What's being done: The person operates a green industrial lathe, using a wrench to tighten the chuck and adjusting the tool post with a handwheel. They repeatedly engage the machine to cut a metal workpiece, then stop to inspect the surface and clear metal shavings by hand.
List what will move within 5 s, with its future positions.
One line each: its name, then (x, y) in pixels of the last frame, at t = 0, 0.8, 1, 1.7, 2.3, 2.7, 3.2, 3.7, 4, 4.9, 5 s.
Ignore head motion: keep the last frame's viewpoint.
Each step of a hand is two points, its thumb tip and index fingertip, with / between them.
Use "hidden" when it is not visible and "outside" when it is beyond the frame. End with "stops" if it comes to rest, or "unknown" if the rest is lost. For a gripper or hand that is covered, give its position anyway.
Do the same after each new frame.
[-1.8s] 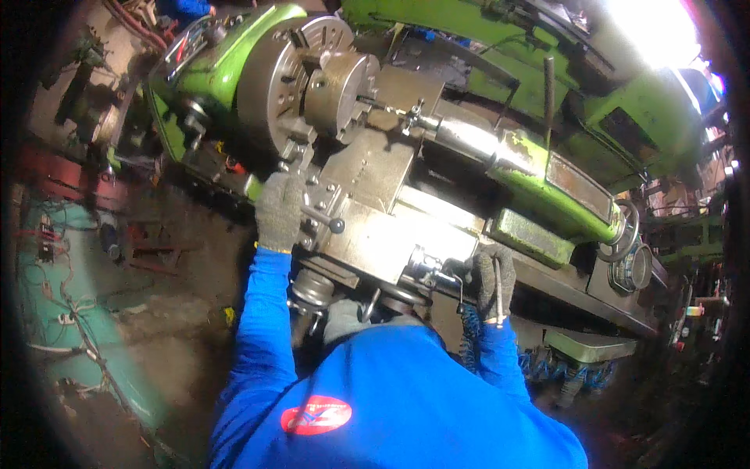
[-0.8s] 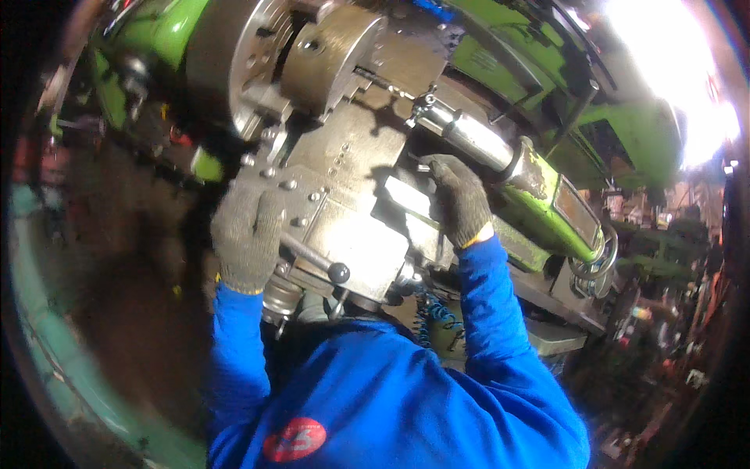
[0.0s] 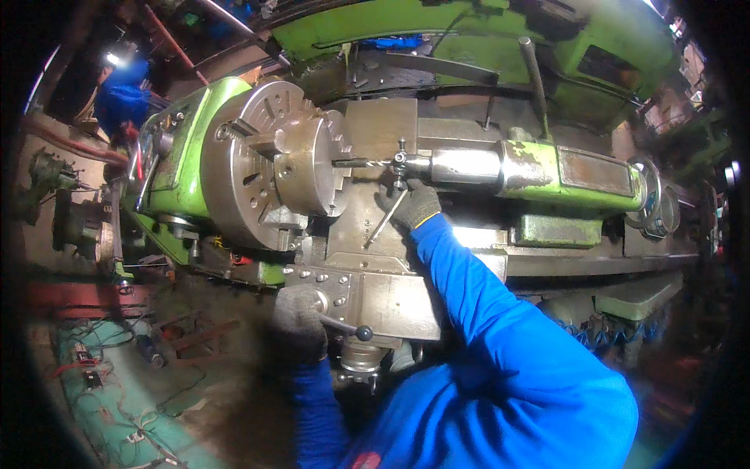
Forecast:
silver L-shaped socket wrench: (386, 218) (371, 208) (371, 205) (382, 219) (379, 208) (379, 214) (383, 215) (374, 208) (382, 210) (383, 217) (379, 217)
right hand: (394, 192)/(396, 188) (375, 181)/(393, 189) (373, 185)/(393, 186) (387, 194)/(391, 190) (406, 177)/(399, 170) (405, 179)/(400, 179) (383, 194)/(392, 194) (376, 184)/(391, 193) (379, 192)/(387, 188) (388, 198)/(389, 193) (382, 197)/(383, 192)

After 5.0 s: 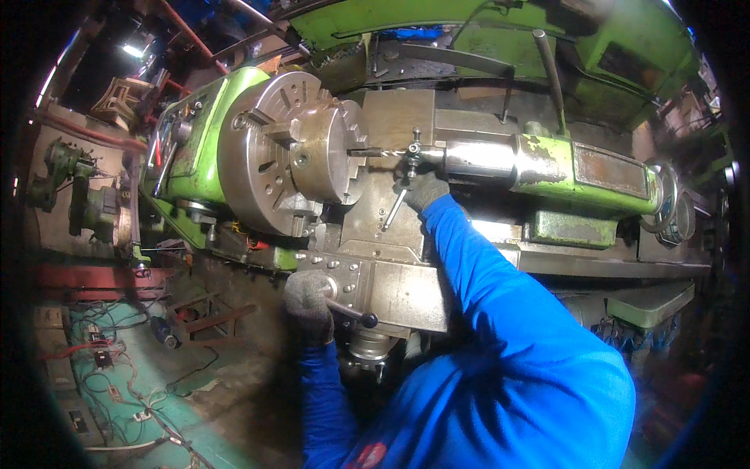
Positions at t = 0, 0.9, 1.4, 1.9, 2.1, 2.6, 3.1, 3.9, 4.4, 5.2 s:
silver L-shaped socket wrench: (396, 206) (402, 197) (399, 199) (402, 199) (401, 200) (402, 200) (410, 194) (398, 198) stops
left hand: (311, 282)/(318, 280) (316, 281)/(320, 277) (316, 279)/(323, 277) (313, 276)/(321, 275) (314, 275)/(321, 275) (317, 275)/(322, 277) (320, 270)/(324, 271) (319, 279)/(325, 281) (334, 290)/(328, 290) (336, 292)/(328, 288)
right hand: (400, 186)/(401, 182) (418, 172)/(411, 169) (412, 170)/(407, 170) (414, 170)/(408, 170) (413, 170)/(406, 171) (415, 171)/(408, 171) (423, 164)/(413, 171) (409, 170)/(404, 170) (406, 169)/(398, 168) (406, 169)/(397, 166)

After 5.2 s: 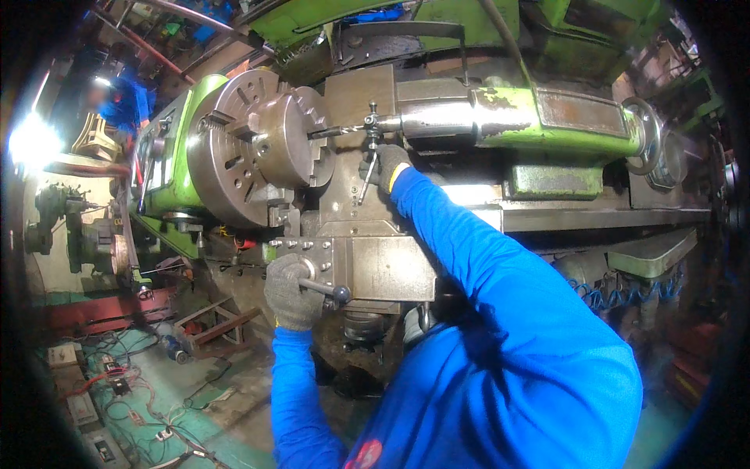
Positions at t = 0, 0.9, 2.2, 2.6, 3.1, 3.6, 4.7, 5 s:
silver L-shaped socket wrench: (367, 181) (376, 179) (369, 173) (366, 174) (367, 174) (380, 185) (375, 97) (374, 99)
left hand: (316, 274)/(306, 271) (314, 272)/(307, 268) (316, 273)/(309, 268) (314, 277)/(307, 266) (314, 277)/(308, 267) (314, 275)/(308, 269) (319, 275)/(315, 257) (319, 275)/(315, 257)
right hand: (374, 146)/(364, 145) (379, 146)/(371, 147) (377, 145)/(374, 148) (379, 143)/(373, 143) (382, 143)/(374, 142) (381, 148)/(377, 153) (390, 97)/(376, 99) (388, 97)/(376, 103)

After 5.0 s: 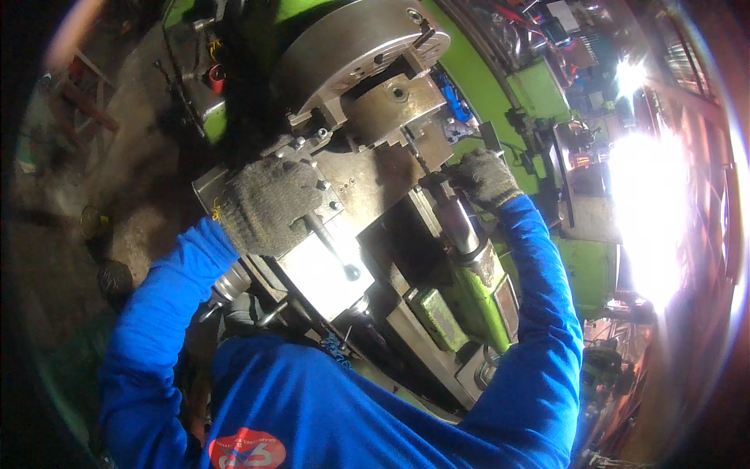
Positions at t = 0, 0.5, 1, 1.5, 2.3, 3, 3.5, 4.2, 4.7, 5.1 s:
silver L-shaped socket wrench: (455, 170) (465, 185) (464, 186) (459, 181) (463, 181) (456, 176) (458, 182) (483, 164) (438, 334) (409, 315)
left hand: (296, 215)/(318, 201) (304, 219)/(321, 200) (304, 213)/(333, 200) (294, 206)/(303, 199) (446, 169)/(449, 152) (444, 145)/(447, 142) (449, 153)/(449, 147) (354, 275)/(348, 247) (330, 221)/(318, 211) (336, 198)/(313, 191)
right hand: (462, 182)/(451, 172) (471, 193)/(480, 186) (464, 193)/(477, 197) (459, 187)/(471, 193) (458, 184)/(468, 188) (455, 183)/(467, 193) (454, 186)/(467, 196) (482, 169)/(483, 162) (444, 340)/(441, 331) (441, 360)/(441, 352)

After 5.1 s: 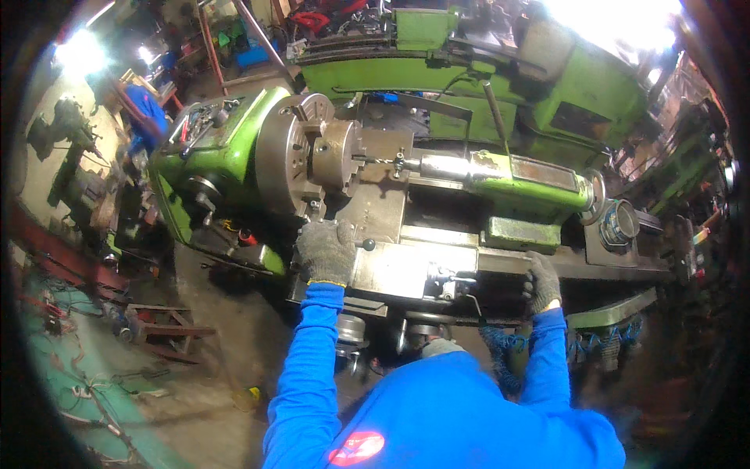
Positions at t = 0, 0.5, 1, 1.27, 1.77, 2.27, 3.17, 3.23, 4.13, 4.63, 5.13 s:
silver L-shaped socket wrench: (477, 247) (432, 254) (381, 217) (372, 223) (373, 225) (365, 202) (373, 224) (375, 222) (377, 215) (376, 222) (376, 222)
left hand: (346, 225)/(336, 234) (327, 244)/(320, 235) (328, 242)/(324, 248) (320, 254)/(316, 252) (318, 256)/(316, 251) (319, 251)/(318, 254) (319, 251)/(315, 249) (315, 255)/(311, 253) (318, 259)/(314, 255) (326, 244)/(319, 238) (325, 251)/(320, 248)
right hand: (533, 259)/(530, 253) (434, 203)/(432, 205) (386, 199)/(388, 199) (373, 207)/(372, 206) (381, 206)/(380, 203) (372, 193)/(376, 194) (378, 196)/(368, 195) (385, 188)/(376, 187) (395, 199)/(395, 203) (407, 189)/(401, 201) (401, 186)/(391, 187)

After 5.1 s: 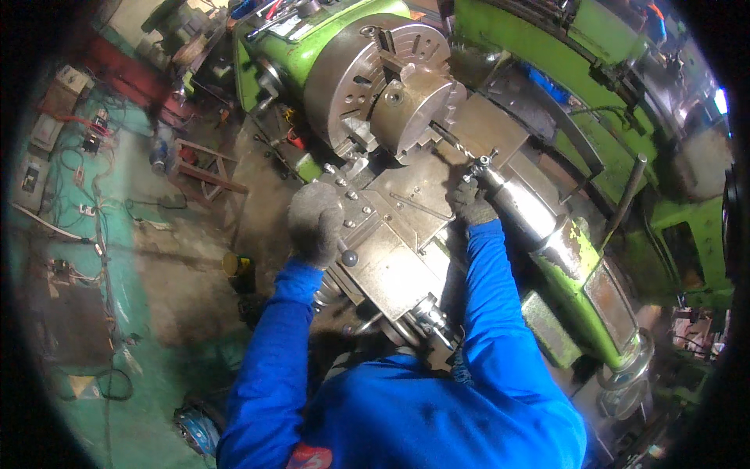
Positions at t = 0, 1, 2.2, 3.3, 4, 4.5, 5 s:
left hand: (337, 211)/(336, 203) (332, 214)/(332, 203) (330, 216)/(328, 205) (318, 205)/(321, 196) (327, 210)/(327, 199) (320, 206)/(326, 207) (327, 213)/(327, 206)
right hand: (483, 180)/(471, 175) (442, 197)/(439, 190) (441, 193)/(442, 187) (448, 200)/(443, 186) (470, 188)/(467, 176) (440, 193)/(436, 179) (441, 192)/(441, 180)

